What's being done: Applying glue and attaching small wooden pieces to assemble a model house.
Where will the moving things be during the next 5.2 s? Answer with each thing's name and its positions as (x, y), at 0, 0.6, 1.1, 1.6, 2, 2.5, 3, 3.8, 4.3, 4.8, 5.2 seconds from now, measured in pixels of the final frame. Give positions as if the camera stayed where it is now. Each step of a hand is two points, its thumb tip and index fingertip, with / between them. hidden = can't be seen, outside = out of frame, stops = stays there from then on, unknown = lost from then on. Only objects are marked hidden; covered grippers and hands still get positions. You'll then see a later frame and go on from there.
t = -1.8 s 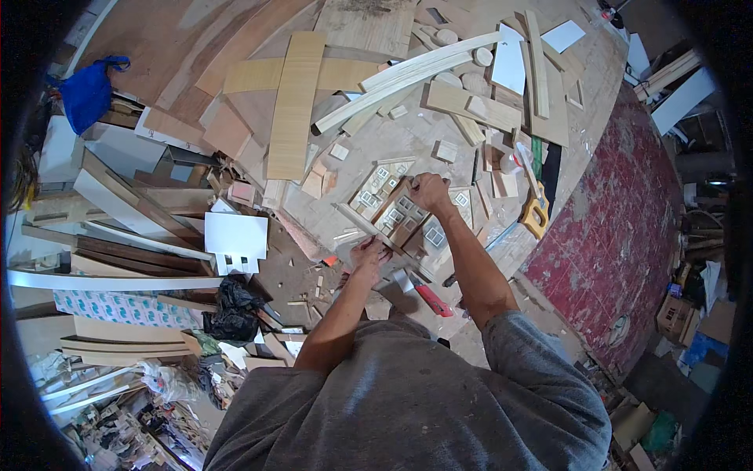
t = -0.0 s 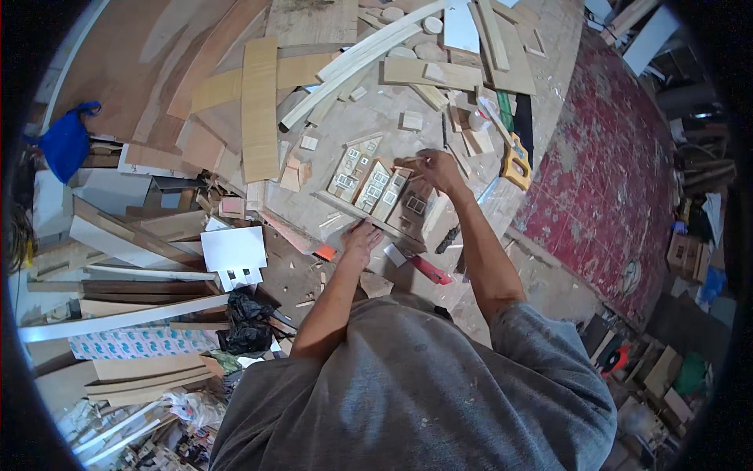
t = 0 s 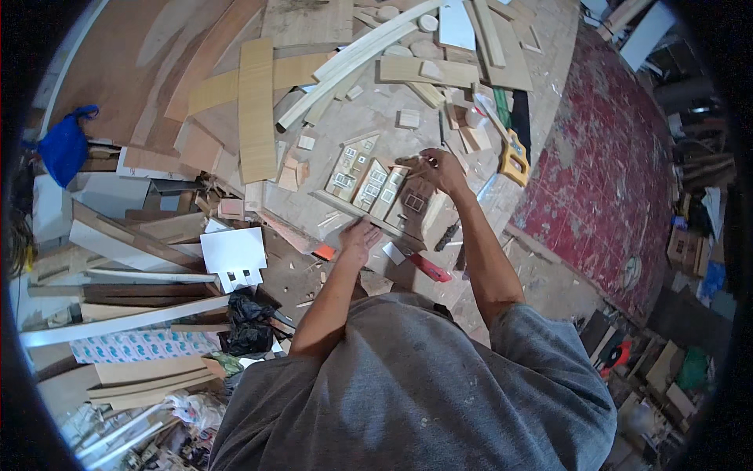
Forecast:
left hand: (370, 220)/(367, 217) (367, 218)/(361, 212) (342, 209)/(335, 200) (326, 195)/(332, 183) (326, 192)/(333, 178) (351, 174)/(351, 163) (360, 183)/(346, 161) (360, 183)/(350, 163) (358, 144)/(358, 127) (361, 143)/(371, 137) (361, 147)/(366, 137)
right hand: (424, 166)/(423, 159) (420, 249)/(426, 239) (423, 248)/(428, 242) (428, 249)/(431, 243) (428, 249)/(432, 241) (426, 249)/(430, 242) (425, 249)/(430, 242) (425, 249)/(429, 242) (424, 251)/(429, 243) stops

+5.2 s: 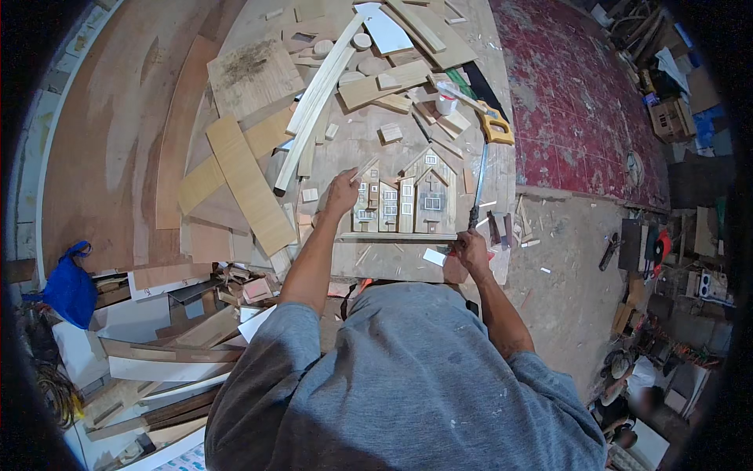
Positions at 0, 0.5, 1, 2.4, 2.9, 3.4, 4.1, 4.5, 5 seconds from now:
left hand: (359, 179)/(358, 168) (351, 245)/(346, 224) (346, 239)/(345, 227) (368, 248)/(362, 245) (387, 232)/(385, 236) (382, 234)/(381, 235) stops
right hand: (459, 244)/(459, 240) (460, 245)/(459, 238) (456, 244)/(459, 238) (458, 242)/(460, 236) (458, 243)/(460, 237) (460, 243)/(462, 233) (491, 256)/(493, 250) (489, 256)/(489, 251) (472, 251)/(472, 240)

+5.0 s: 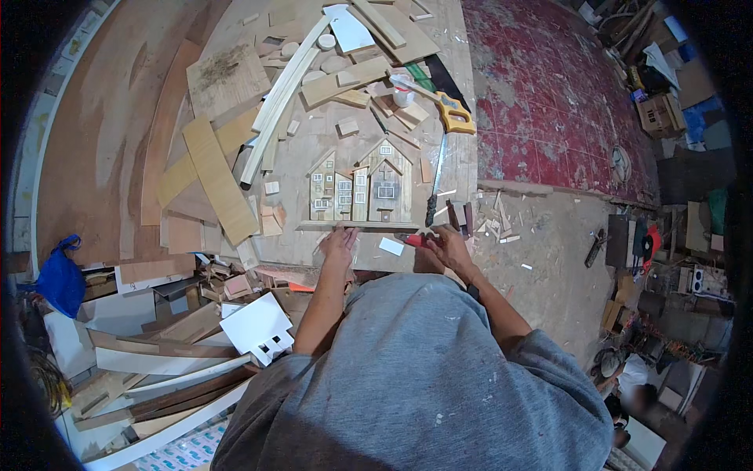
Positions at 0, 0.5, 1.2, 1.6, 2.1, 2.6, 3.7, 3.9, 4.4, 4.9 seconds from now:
right hand: (432, 241)/(432, 230) (419, 231)/(417, 225) (416, 233)/(419, 229) (416, 232)/(419, 230) (416, 232)/(416, 224) (413, 236)/(413, 222) (401, 233)/(401, 208) (401, 235)/(401, 208) (433, 224)/(440, 200) (440, 233)/(445, 212)

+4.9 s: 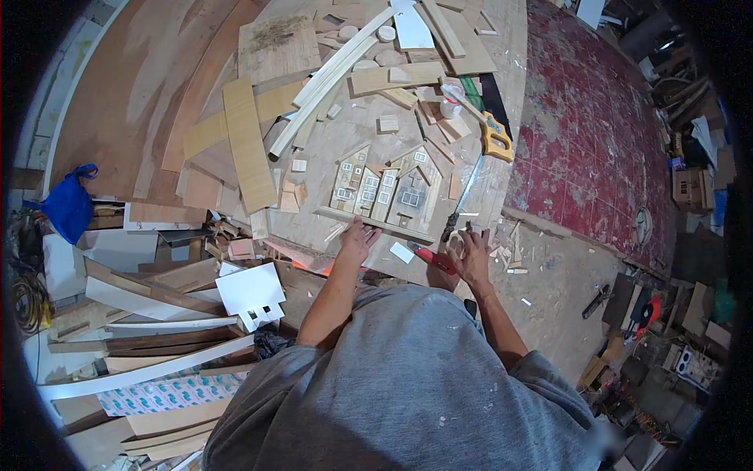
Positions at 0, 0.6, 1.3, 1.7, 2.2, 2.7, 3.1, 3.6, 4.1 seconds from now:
left hand: (359, 217)/(362, 216) (362, 214)/(367, 217) (363, 213)/(371, 219) (363, 213)/(369, 221) (347, 270)/(354, 274) (211, 453)/(226, 466) (203, 411)/(222, 415) (207, 420)/(232, 436) outside
right hand: (451, 251)/(461, 232) (453, 255)/(464, 238) (445, 272)/(459, 257) (446, 277)/(460, 263) (442, 274)/(457, 261) (434, 274)/(446, 260) (426, 286)/(439, 273) (429, 260)/(439, 244) (428, 248)/(429, 245)

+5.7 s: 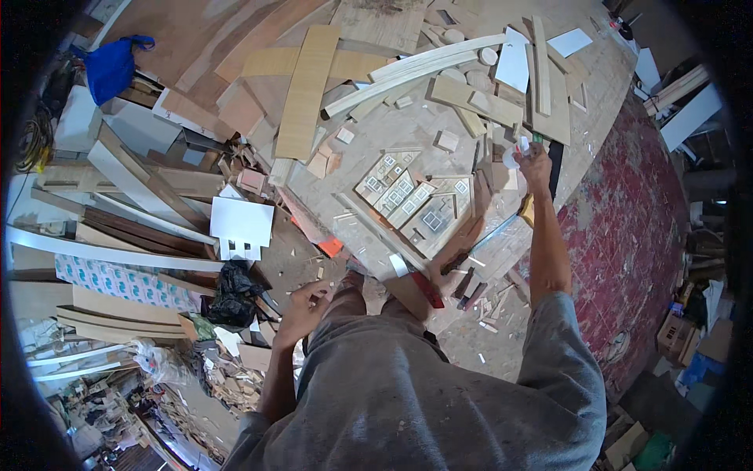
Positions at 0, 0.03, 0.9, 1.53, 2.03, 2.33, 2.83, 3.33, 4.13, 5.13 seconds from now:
small plastic glue cup: (514, 155) (515, 155) (478, 264) (477, 272) (495, 278) (508, 269) (507, 254) stops
flat glue spreader stick: (525, 146) (525, 146) (481, 254) (494, 286) (504, 284) (517, 274) (518, 261) (516, 262) (515, 255) (530, 255)
left hand: (328, 296)/(327, 285) (330, 294)/(328, 283) (415, 262)/(412, 242) (467, 280)/(476, 254) (477, 275)/(494, 261) (491, 268)/(503, 253) (400, 248)/(398, 252) (398, 229)/(391, 232) (397, 228)/(384, 229) (390, 234)/(381, 232)
right hand: (513, 154)/(530, 144) (514, 154)/(530, 145) (468, 261)/(489, 253) (489, 307)/(496, 298) (502, 292)/(504, 289) (517, 278)/(517, 276) (518, 260)/(521, 262) (516, 262)/(518, 264) (514, 250)/(520, 252) (535, 255)/(539, 261)

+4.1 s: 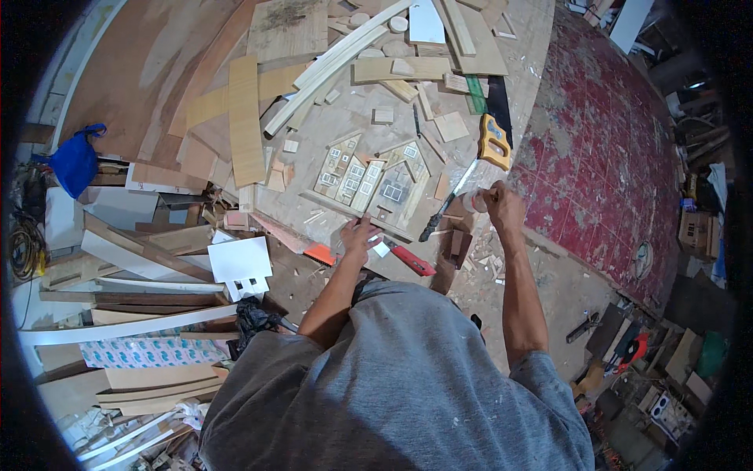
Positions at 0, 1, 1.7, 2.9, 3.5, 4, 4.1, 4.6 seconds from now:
long flat wooden strip: (354, 215) (355, 222) (317, 234) (282, 247) (277, 250) (269, 243) (270, 241) (256, 249)
flat glue spreader stick: (485, 195) (496, 190) (374, 226) (322, 241) (321, 287) (329, 304) (322, 302) (303, 262)
left hand: (368, 213)/(360, 219) (364, 221)/(357, 223) (319, 242)/(325, 226) (290, 255)/(298, 237) (281, 251)/(290, 237) (272, 240)/(281, 232) (273, 240)/(282, 228) (269, 257)/(274, 230)
right hand: (486, 193)/(494, 193) (506, 189)/(514, 194) (404, 244)/(401, 227) (353, 257)/(344, 243) (354, 298)/(345, 286) (362, 310)/(352, 301) (359, 309)/(349, 297) (334, 277)/(327, 264)

